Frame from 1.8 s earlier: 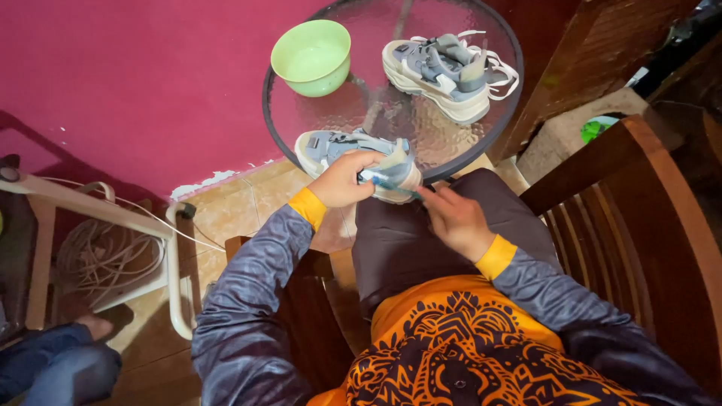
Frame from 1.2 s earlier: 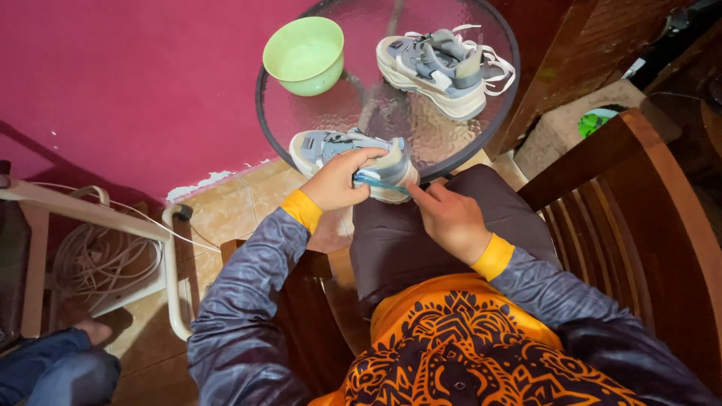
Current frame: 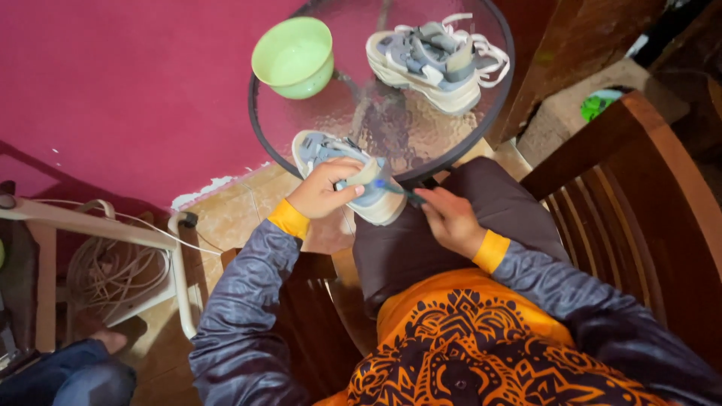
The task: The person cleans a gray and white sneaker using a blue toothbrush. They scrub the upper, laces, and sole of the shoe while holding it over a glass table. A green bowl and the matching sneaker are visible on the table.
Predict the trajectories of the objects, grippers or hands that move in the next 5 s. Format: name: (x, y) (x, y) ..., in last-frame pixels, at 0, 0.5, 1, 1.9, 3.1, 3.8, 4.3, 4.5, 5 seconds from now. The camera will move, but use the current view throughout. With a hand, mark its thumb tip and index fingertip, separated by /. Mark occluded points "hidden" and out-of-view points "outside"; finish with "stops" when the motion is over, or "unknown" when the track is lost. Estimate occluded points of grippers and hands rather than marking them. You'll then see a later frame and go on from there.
blue toothbrush: (408, 195) (411, 181) (402, 199) (413, 191) (407, 203) (380, 193) (392, 179) (379, 187) (369, 200)
left hand: (364, 188)/(365, 187) (359, 194)/(352, 193) (368, 202)/(361, 196) (356, 192)/(353, 195) (364, 191)/(361, 198) (333, 193)/(333, 199) (332, 191)/(341, 198) (328, 190)/(340, 195) (344, 183)/(349, 185)
right hand: (423, 206)/(416, 192) (427, 197)/(418, 183) (417, 207)/(407, 195) (428, 202)/(420, 188) (436, 197)/(437, 197) (401, 187)/(394, 181) (409, 172)/(401, 167) (397, 182)/(388, 175) (390, 194)/(385, 189)

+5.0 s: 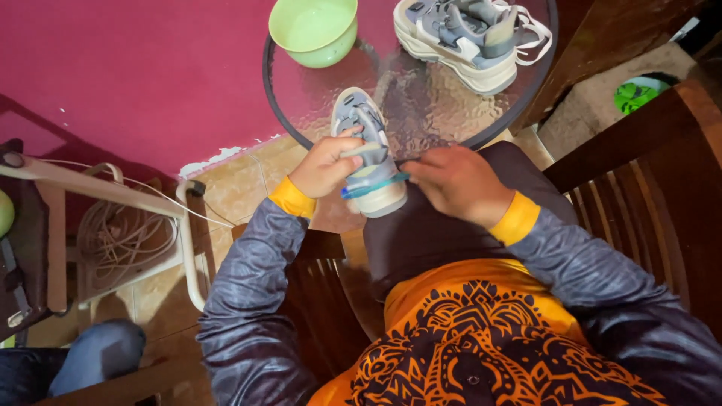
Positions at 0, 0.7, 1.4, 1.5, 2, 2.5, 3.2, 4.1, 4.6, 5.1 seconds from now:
gray and white sneaker: (367, 151) (373, 145) (358, 146) (358, 145) (350, 145) (365, 150) (370, 135) (374, 145) (374, 147) (371, 160)
blue toothbrush: (389, 182) (407, 185) (421, 168) (408, 177) (404, 164) (404, 177) (431, 147) (433, 158) (442, 147) (424, 181)
left hand: (363, 162)/(367, 164) (385, 157)/(383, 162) (346, 155)/(348, 164) (346, 159)/(348, 165) (326, 158)/(339, 162) (353, 154)/(345, 154) (362, 141)/(344, 128) (371, 143)/(357, 136) (361, 142)/(350, 137) (371, 152)/(352, 147)
right hand: (412, 177)/(407, 171) (427, 187)/(425, 183) (445, 167)/(438, 159) (431, 173)/(422, 164) (423, 166)/(415, 157) (428, 182)/(419, 172) (469, 162)/(456, 148) (475, 174)/(459, 163) (479, 164)/(466, 150) (466, 185)/(443, 176)

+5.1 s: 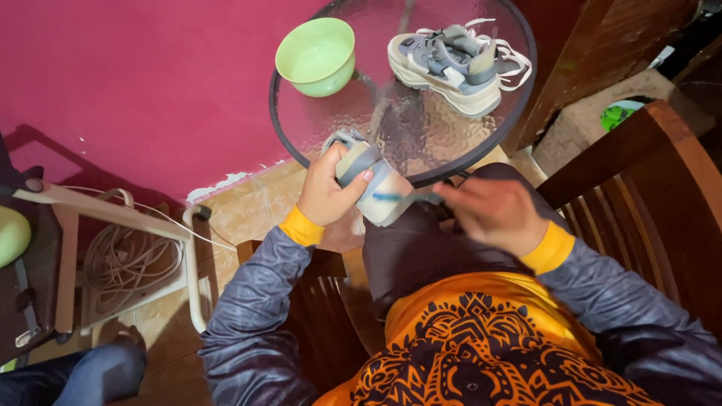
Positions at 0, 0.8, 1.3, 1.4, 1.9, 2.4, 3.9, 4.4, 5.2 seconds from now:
gray and white sneaker: (370, 178) (365, 179) (331, 134) (328, 130) (323, 137) (329, 128) (358, 130) stops
blue toothbrush: (420, 197) (397, 65) (328, 43) (326, 48) (346, 32) (354, 39) (378, 182) (367, 192) (391, 181)
left hand: (370, 171)/(352, 166) (359, 194)/(357, 178) (316, 156)/(310, 147) (313, 154)/(309, 145) (313, 159)/(286, 148) (300, 138)/(283, 141) (347, 161)/(325, 149) (353, 155)/(331, 149) (347, 162)/(331, 154)
right hand: (458, 200)/(436, 192) (419, 79)/(413, 64) (340, 26)/(342, 35) (332, 28)/(335, 35) (360, 11)/(362, 18) (378, 30)/(380, 28) (402, 187)/(398, 182) (391, 194)/(388, 193) (418, 184)/(414, 180)

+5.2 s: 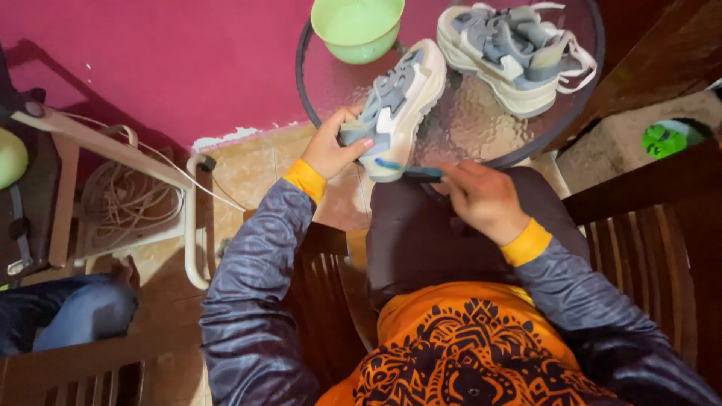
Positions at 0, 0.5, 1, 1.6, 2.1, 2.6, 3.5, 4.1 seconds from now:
gray and white sneaker: (396, 109) (397, 109) (412, 121) (420, 127) (421, 133) (407, 139) (374, 122) (387, 132)
blue toothbrush: (419, 171) (397, 176) (413, 183) (402, 186) (454, 174) (408, 55) (384, 7) (420, 137)
left hand: (375, 143)/(358, 132) (371, 143)/(358, 134) (377, 157)/(363, 136) (386, 160)/(370, 131) (392, 173)/(388, 117) (389, 155)/(383, 144) (374, 151)/(356, 136) (373, 145)/(375, 141)
right hand: (447, 180)/(444, 174) (420, 182)/(418, 179) (433, 188)/(431, 179) (420, 191)/(424, 186) (471, 186)/(468, 180) (439, 69)/(431, 57) (410, 1)/outside (443, 155)/(431, 142)

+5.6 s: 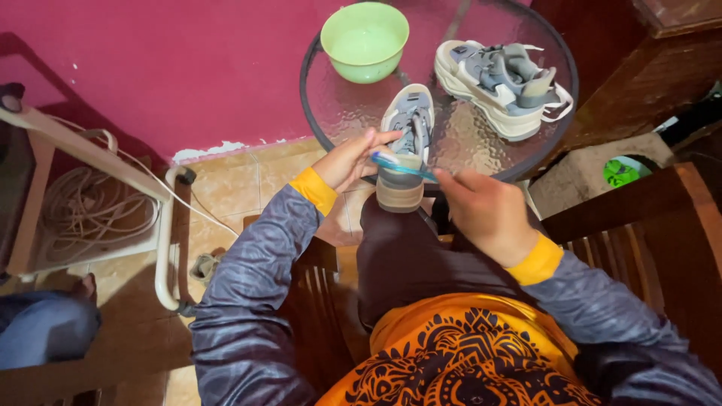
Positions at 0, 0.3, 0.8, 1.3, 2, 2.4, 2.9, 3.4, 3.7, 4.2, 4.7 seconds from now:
gray and white sneaker: (405, 147) (408, 146) (407, 146) (407, 146) (407, 146) (412, 146) (412, 150) (409, 148) (412, 148) (421, 147) (417, 148)
blue toothbrush: (420, 173) (427, 176) (414, 174) (417, 163) (446, 170) (454, 166) (464, 176) (458, 181) (453, 172) (457, 179) (446, 182)
left hand: (373, 127)/(400, 130) (357, 121)/(396, 127) (346, 123)/(397, 130) (393, 180)/(400, 161) (394, 171)/(397, 163) (402, 175)/(403, 167) (400, 172)/(403, 167) (393, 167)/(401, 166) (393, 166)/(400, 162) (404, 170)/(420, 155) (396, 187)/(417, 166)
right hand: (453, 183)/(441, 179) (464, 187)/(457, 188) (439, 177)/(440, 186) (453, 169)/(444, 168) (484, 184)/(476, 179) (482, 181)/(475, 171) (490, 189)/(482, 179) (481, 193)/(474, 182) (484, 187)/(478, 176) (490, 186)/(480, 179) (484, 191)/(472, 185)

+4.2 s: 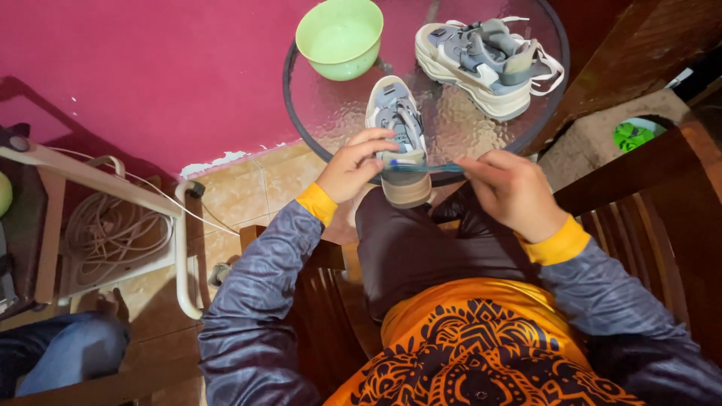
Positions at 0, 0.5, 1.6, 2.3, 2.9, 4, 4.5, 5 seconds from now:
blue toothbrush: (437, 168) (425, 173) (448, 174) (444, 168) (447, 166) (414, 169) (447, 168) (433, 173)
left hand: (384, 165)/(398, 148) (379, 182)/(396, 159) (389, 157)/(386, 168) (389, 158)/(389, 169) (388, 157)/(388, 167) (372, 141)/(401, 145) (372, 141)/(399, 135) (373, 145)/(400, 160)
right hand: (471, 172)/(460, 166) (465, 178)/(452, 173) (480, 180)/(482, 180) (476, 169)/(473, 163) (481, 167)/(474, 159) (443, 172)/(435, 167) (472, 174)/(465, 166) (465, 181)/(462, 174)

